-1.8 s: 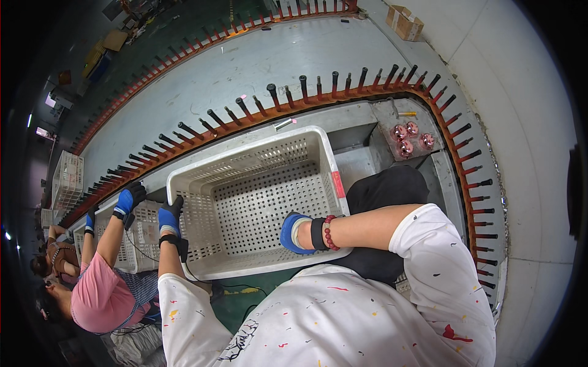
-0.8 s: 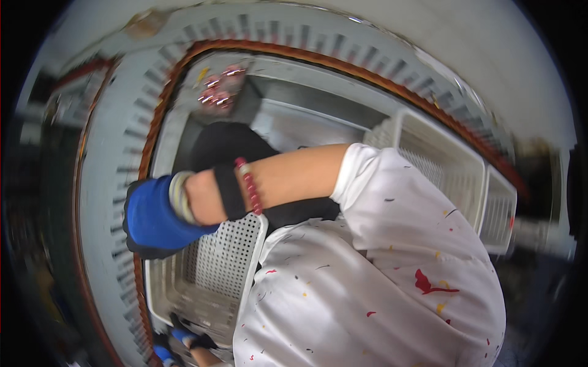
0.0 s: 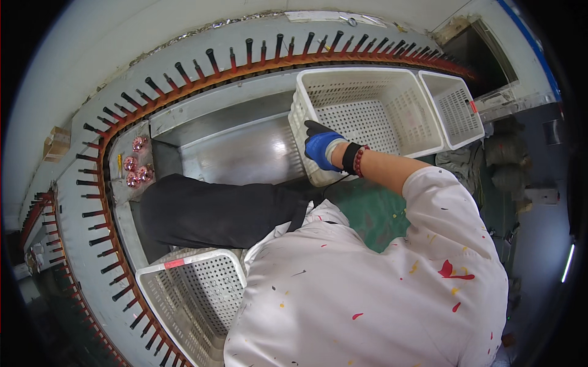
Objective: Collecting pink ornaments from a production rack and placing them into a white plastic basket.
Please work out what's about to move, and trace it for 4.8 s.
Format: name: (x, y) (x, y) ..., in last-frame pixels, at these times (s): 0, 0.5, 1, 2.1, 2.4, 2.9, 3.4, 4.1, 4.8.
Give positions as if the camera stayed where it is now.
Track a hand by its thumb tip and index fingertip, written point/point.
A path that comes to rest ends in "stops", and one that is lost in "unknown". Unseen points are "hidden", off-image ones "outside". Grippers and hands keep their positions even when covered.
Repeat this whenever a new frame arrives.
white plastic basket: (195, 303) (215, 307) (228, 309) (239, 326) stops
white plastic basket: (367, 117) (458, 167) stops
left hand: (190, 329)/(193, 328) outside outside (236, 350)/(237, 351) (224, 334)/(235, 337) (260, 310)/(258, 309) (282, 341)/(274, 338) (270, 322)/(277, 321) (270, 324)/(265, 326)
right hand: (319, 156)/(318, 154) (322, 133)/(319, 132) (125, 340)/(120, 345) (245, 308)/(241, 304) (243, 303)/(242, 300) (253, 291)/(251, 293) (277, 334)/(273, 336) (272, 313)/(263, 318) (275, 303)/(273, 308)

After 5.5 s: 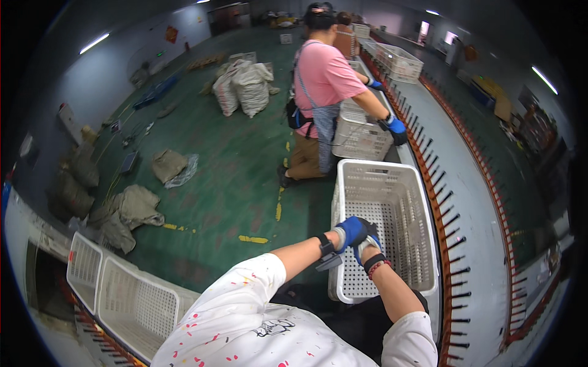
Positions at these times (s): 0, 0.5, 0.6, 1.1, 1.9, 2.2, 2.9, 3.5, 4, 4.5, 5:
left hand: (362, 238)/(363, 234) (387, 245)/(380, 239) (396, 248)/(388, 240) (378, 239)/(377, 231) (388, 236)/(390, 232) (388, 238)/(388, 233) (388, 246)/(382, 242) (411, 227)/(408, 221) (418, 212)/(404, 222) (425, 219)/(415, 222) (419, 230)/(407, 236)
right hand: (350, 235)/(353, 228) (354, 234)/(360, 234) (362, 236)/(366, 235) (359, 229)/(363, 231) (374, 245)/(382, 238) (370, 243)/(381, 239) (394, 219)/(395, 214) (413, 179)/(419, 166) (444, 179)/(437, 166) (456, 178)/(437, 154) (460, 182)/(439, 158)

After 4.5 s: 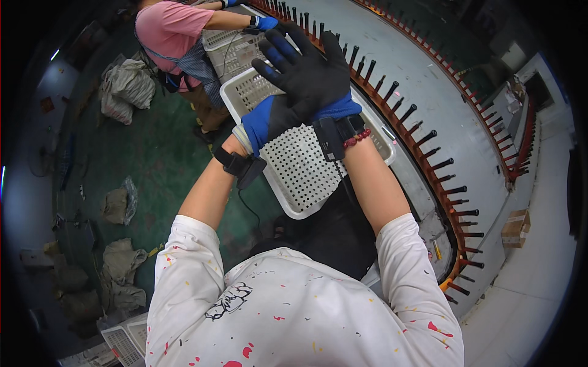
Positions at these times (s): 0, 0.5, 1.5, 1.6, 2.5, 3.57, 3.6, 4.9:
white plastic basket: (303, 139) (303, 139) (303, 129) (303, 129) (302, 126) (320, 136) (320, 135) (312, 139)
left hand: (319, 102)/(315, 111) (322, 118)/(316, 130) (239, 93)/(230, 82) (239, 93)/(231, 82) (238, 86)/(240, 77) (274, 81)/(270, 81) (274, 81)/(271, 81) (266, 88)/(266, 71)
right hand: (334, 35)/(290, 23) (342, 36)/(296, 27) (373, 57)/(357, 50) (380, 60)/(365, 52) (341, 105)/(342, 107) (312, 159)/(318, 158) stops

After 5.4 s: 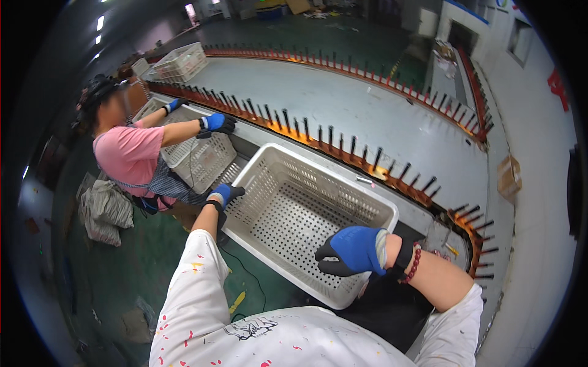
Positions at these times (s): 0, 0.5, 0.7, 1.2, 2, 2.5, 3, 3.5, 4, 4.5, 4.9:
right hand: (326, 265)/(326, 257) (330, 260)/(332, 255) (334, 256)/(336, 252) (337, 250)/(339, 247) (331, 260)/(332, 256) (331, 261)/(329, 253) (329, 262)/(327, 256) (328, 266)/(326, 259) (329, 262)/(326, 255) (324, 274)/(322, 264) (327, 274)/(326, 263)

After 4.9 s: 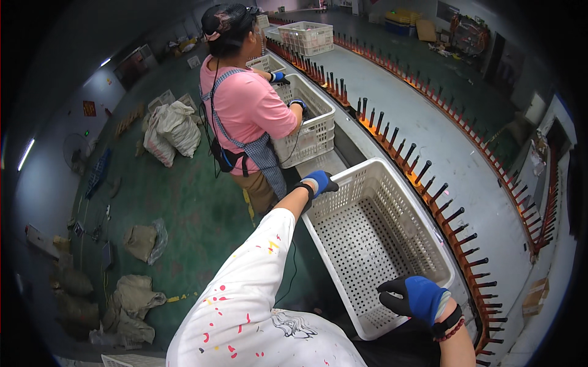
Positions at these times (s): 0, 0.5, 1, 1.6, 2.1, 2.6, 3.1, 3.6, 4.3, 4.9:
white plastic basket: (375, 248) (377, 245) (376, 245) (376, 245) (367, 247) (365, 246) (365, 251) (360, 254) (380, 240) (377, 235)
left hand: (336, 188)/(330, 182) (338, 186)/(332, 179) (335, 187)/(330, 181) (335, 186)/(327, 179) (322, 197)/(320, 175) (318, 198)/(316, 188) (317, 200)/(318, 192) (316, 200)/(317, 189) (324, 190)/(324, 178) (321, 189)/(320, 177)
right hand: (387, 297)/(387, 288) (387, 296)/(387, 287) (385, 296)/(384, 288) (388, 293)/(388, 285) (403, 270)/(405, 264) (419, 249)/(421, 258) (435, 234)/(440, 249) (431, 231)/(438, 252) (441, 267)/(442, 263) (451, 263)/(448, 260)

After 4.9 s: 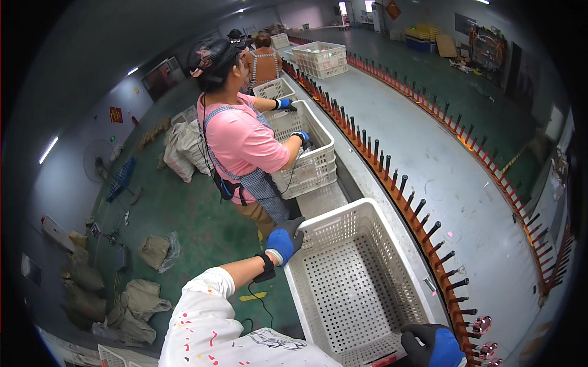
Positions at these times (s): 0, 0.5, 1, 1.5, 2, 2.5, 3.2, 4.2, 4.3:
white plastic basket: (356, 283) (359, 285) (358, 283) (355, 308) (360, 282) (359, 283) (365, 287) (370, 282) (372, 283)
left hand: (302, 232)/(303, 219) (302, 234)/(303, 220) (302, 233)/(302, 219) (306, 247)/(307, 237) (305, 226)/(308, 215) (306, 225)/(308, 215) (314, 227)/(317, 216) (316, 225)/(318, 214) (319, 225)/(321, 214)
right hand: (413, 335)/(412, 329) (413, 337)/(414, 331) (411, 334)/(412, 328) (400, 357)/(402, 353) (437, 274)/(449, 248) (409, 242)/(414, 235) (467, 244)/(477, 242) (460, 281)/(463, 274) (499, 281)/(503, 280)

